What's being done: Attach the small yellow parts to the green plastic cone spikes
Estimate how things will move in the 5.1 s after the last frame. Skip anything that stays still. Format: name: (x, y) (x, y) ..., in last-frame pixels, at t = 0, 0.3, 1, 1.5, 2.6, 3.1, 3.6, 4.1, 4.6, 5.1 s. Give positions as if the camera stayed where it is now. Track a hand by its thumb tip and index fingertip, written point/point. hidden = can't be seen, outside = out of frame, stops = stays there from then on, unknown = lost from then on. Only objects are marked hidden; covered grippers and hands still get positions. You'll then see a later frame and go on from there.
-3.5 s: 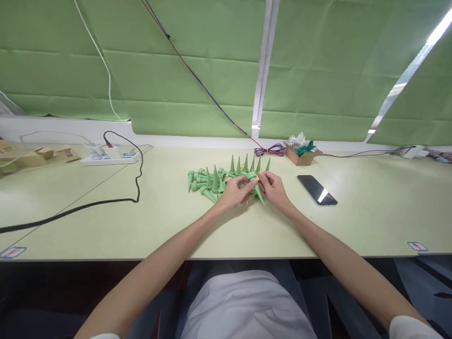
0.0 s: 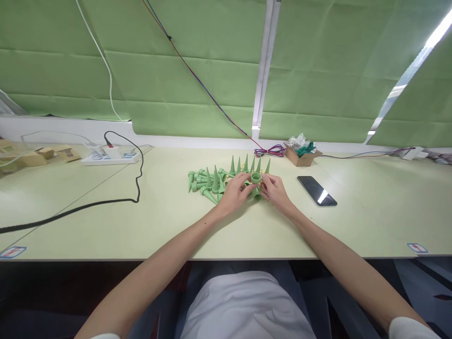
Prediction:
left hand: (256, 184)/(257, 181) (254, 181)/(250, 178) (247, 169)/(251, 191) (254, 178)/(251, 191) (251, 172)/(254, 186) (259, 183)/(253, 187) (258, 187)/(260, 180) (259, 182)/(252, 181) (254, 174)/(255, 192) (259, 182)/(253, 190)

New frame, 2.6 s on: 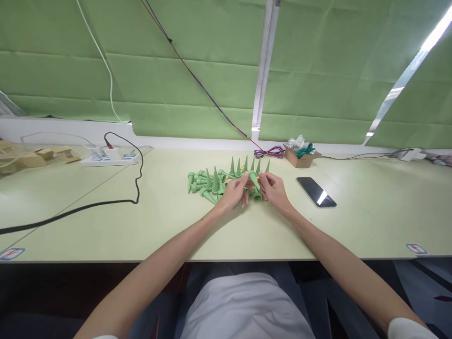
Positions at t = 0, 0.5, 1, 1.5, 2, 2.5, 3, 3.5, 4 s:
left hand: (250, 173)/(254, 187) (258, 184)/(253, 188) (258, 188)/(260, 181) (259, 183)/(252, 182) (253, 175)/(255, 193) (258, 183)/(252, 191) (258, 189)/(257, 191) (256, 184)/(255, 176) (255, 176)/(252, 190)

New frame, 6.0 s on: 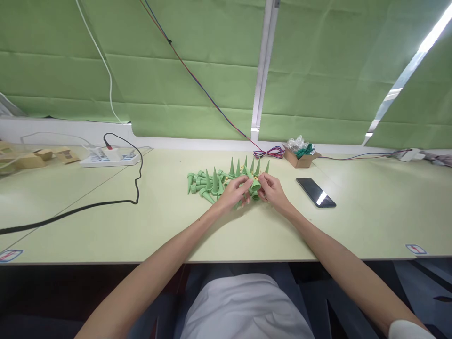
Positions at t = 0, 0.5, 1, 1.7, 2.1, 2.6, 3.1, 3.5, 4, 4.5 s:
left hand: (256, 180)/(253, 187) (258, 190)/(257, 187) (253, 178)/(250, 184) (257, 181)/(251, 185) (256, 187)/(255, 177) (249, 173)/(250, 187) (252, 175)/(254, 188) (260, 189)/(258, 190) (255, 186)/(257, 178) (253, 174)/(255, 190)
right hand: (258, 175)/(260, 186) (257, 176)/(267, 191) (263, 170)/(266, 186) (260, 174)/(265, 191) (262, 172)/(268, 192) (261, 172)/(263, 188) (260, 175)/(262, 190) (259, 174)/(269, 191) (261, 173)/(266, 190) (260, 175)/(263, 189)

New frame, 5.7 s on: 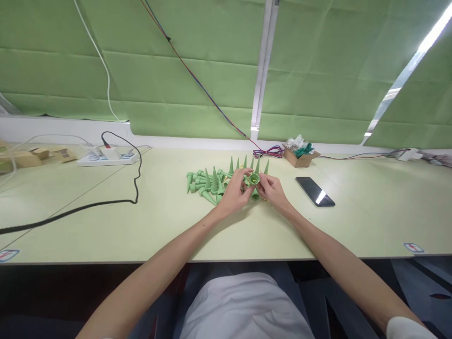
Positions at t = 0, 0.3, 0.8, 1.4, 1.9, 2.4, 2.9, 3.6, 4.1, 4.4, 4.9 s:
left hand: (255, 185)/(255, 173) (250, 173)/(249, 186) (254, 176)/(254, 187) (258, 189)/(256, 187) (253, 183)/(249, 179) (256, 177)/(254, 189) (260, 191)/(256, 180) (250, 171)/(252, 189) (258, 182)/(256, 189) (260, 188)/(257, 183) (251, 173)/(251, 191)

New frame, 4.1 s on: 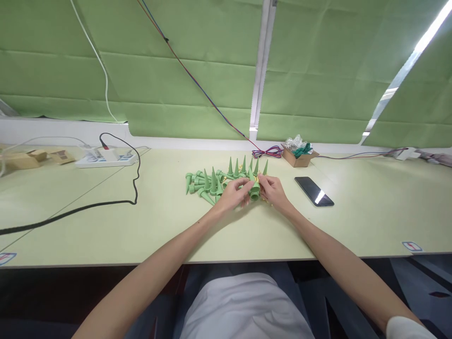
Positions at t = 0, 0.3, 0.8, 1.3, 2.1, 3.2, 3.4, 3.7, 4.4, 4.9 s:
green plastic cone spike: (254, 186) (255, 180) (254, 176) (253, 187) (255, 181) (252, 186) stops
left hand: (257, 182)/(255, 189) (259, 188)/(256, 184) (249, 174)/(250, 191) (256, 180)/(250, 192) (257, 187)/(257, 181) (254, 182)/(253, 191) (257, 189)/(254, 193) (259, 191)/(255, 190) (254, 185)/(256, 193) (254, 186)/(253, 198)
right hand: (259, 174)/(265, 189) (259, 174)/(266, 191) (260, 173)/(261, 188) (258, 175)/(262, 191) (260, 173)/(263, 190) (259, 179)/(264, 195) (259, 178)/(267, 197) (259, 177)/(268, 196) (252, 184)/(264, 195) (250, 188)/(263, 199)

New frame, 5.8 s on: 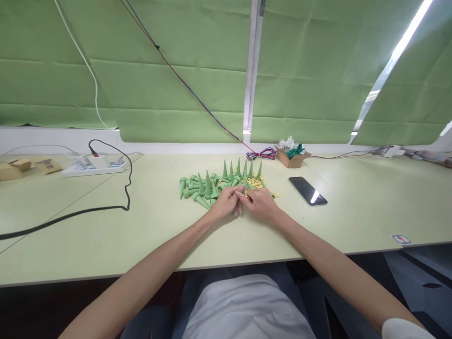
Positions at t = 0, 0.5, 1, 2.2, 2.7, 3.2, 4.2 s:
left hand: (247, 186)/(244, 202) (248, 186)/(244, 202) (249, 185)/(249, 198) (252, 200)/(251, 201) (248, 199)/(248, 196) (250, 201)/(249, 195) (254, 200)/(249, 191)
right hand: (237, 194)/(251, 205) (238, 194)/(250, 205) (244, 187)/(252, 203) (268, 170)/(269, 178) (261, 187)/(257, 184) (261, 190)/(257, 188) (259, 186)/(254, 184)

